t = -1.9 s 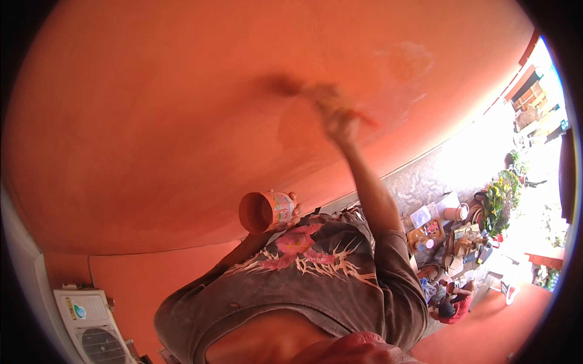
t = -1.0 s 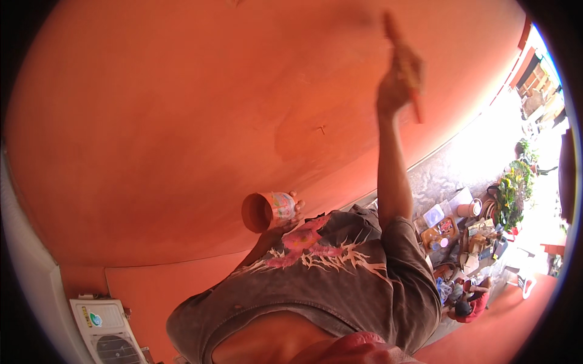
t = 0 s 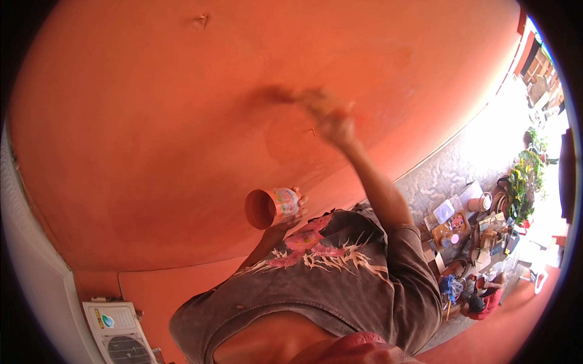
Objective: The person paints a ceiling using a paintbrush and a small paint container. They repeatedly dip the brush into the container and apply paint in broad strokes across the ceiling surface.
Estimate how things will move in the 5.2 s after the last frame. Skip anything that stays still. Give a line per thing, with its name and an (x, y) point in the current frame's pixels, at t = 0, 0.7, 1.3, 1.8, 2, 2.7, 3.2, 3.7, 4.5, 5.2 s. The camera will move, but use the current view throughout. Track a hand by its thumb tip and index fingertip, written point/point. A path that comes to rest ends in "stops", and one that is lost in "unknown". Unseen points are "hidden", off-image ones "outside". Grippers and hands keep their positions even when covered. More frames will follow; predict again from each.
paintbrush with yellow and orange handle: (323, 105) (380, 59) (347, 91) (312, 115) (330, 100) (383, 75) (410, 86) (283, 157) (280, 167) (313, 141)
small orange paint container: (272, 207) (272, 210) (274, 205) (272, 211) (273, 210) (272, 209) (272, 215) (276, 215) (289, 209) (298, 199)
left hand: (271, 214)/(294, 220) (271, 217)/(296, 222) (270, 219)/(295, 225) (272, 221)/(297, 224) (273, 220)/(298, 223) (275, 198)/(296, 194) (270, 225)/(294, 225) (277, 220)/(299, 216) (284, 206)/(303, 194) (282, 200)/(306, 190)
right hand: (310, 110)/(299, 100) (373, 56)/(365, 52) (337, 96)/(330, 91) (319, 107)/(311, 96) (325, 105)/(313, 98) (372, 74)/(375, 72) (404, 74)/(405, 73) (287, 153)/(270, 139) (281, 159)/(267, 155) (309, 139)/(318, 122)

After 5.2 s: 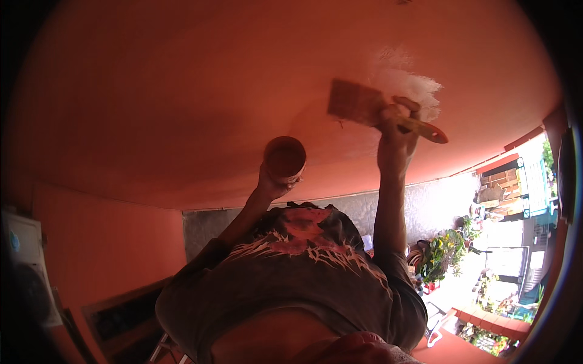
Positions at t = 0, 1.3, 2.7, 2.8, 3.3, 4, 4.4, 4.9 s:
paintbrush with yellow and orange handle: (384, 111) (290, 151) (286, 140) (288, 142) (304, 143) (303, 131) (305, 142) (355, 147)
small orange paint container: (285, 159) (289, 161) (297, 159) (297, 159) (304, 163) (300, 153) (295, 144) (306, 149)
left hand: (268, 153)/(297, 154) (263, 149)/(290, 142) (268, 150)/(293, 149) (267, 149)/(293, 149) (277, 148)/(300, 149) (277, 145)/(300, 146) (270, 140)/(295, 139) (286, 141)/(315, 148)
right hand: (388, 107)/(395, 101) (280, 159)/(287, 154) (286, 150)/(286, 148) (287, 152)/(288, 151) (311, 156)/(307, 149) (291, 132)/(298, 129) (301, 142)/(301, 135) (375, 145)/(367, 141)

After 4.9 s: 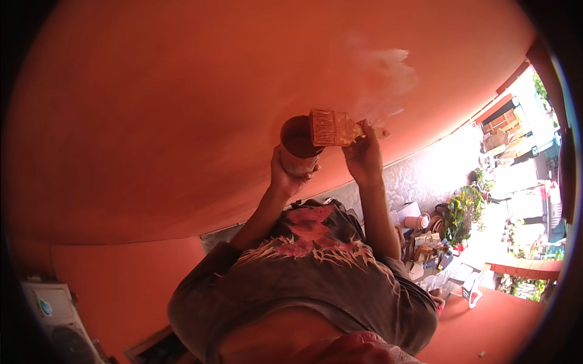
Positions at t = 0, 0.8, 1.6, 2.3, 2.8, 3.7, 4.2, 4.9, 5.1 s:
paintbrush with yellow and orange handle: (348, 130) (395, 83) (359, 70) (305, 85) (308, 63) (339, 84) (322, 125) (302, 142) (343, 102)
small orange paint container: (302, 145) (287, 147) (270, 158) (270, 162) (271, 164) (268, 163) stops
left hand: (280, 142)/(310, 141) (276, 149)/(301, 144) (264, 161)/(286, 153) (262, 167)/(284, 157) (262, 168)/(284, 158) (266, 166)/(286, 155) (265, 167)/(284, 154) (259, 164)/(281, 154) (260, 164)/(283, 154)
right hand: (367, 124)/(359, 121) (407, 90)/(400, 80) (350, 70)/(353, 57) (297, 82)/(286, 69) (304, 59)/(297, 46) (328, 89)/(327, 75) (317, 128)/(311, 113) (299, 149)/(292, 133) (333, 104)/(330, 96)

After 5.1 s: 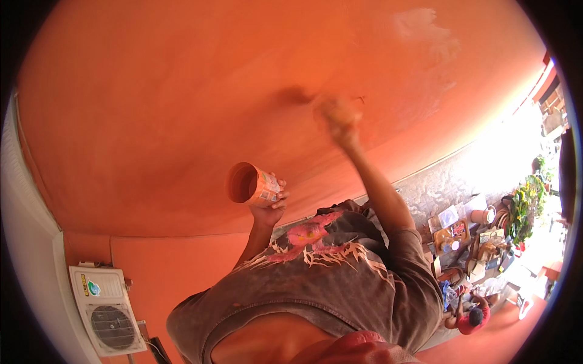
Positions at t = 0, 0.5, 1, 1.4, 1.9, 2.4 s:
paintbrush with yellow and orange handle: (332, 109) (298, 163) (328, 93) (352, 66) (260, 137) (378, 41)
small orange paint container: (253, 185) (254, 185) (258, 187) (262, 184) (264, 184) (266, 178)
left hand: (251, 184)/(272, 174) (252, 184)/(273, 173) (255, 188)/(276, 176) (255, 184)/(279, 172) (256, 187)/(280, 174) (259, 177)/(284, 169)
right hand: (321, 113)/(315, 105) (301, 166)/(287, 157) (317, 93)/(316, 80) (330, 61)/(331, 46) (248, 139)/(236, 131) (366, 32)/(363, 18)

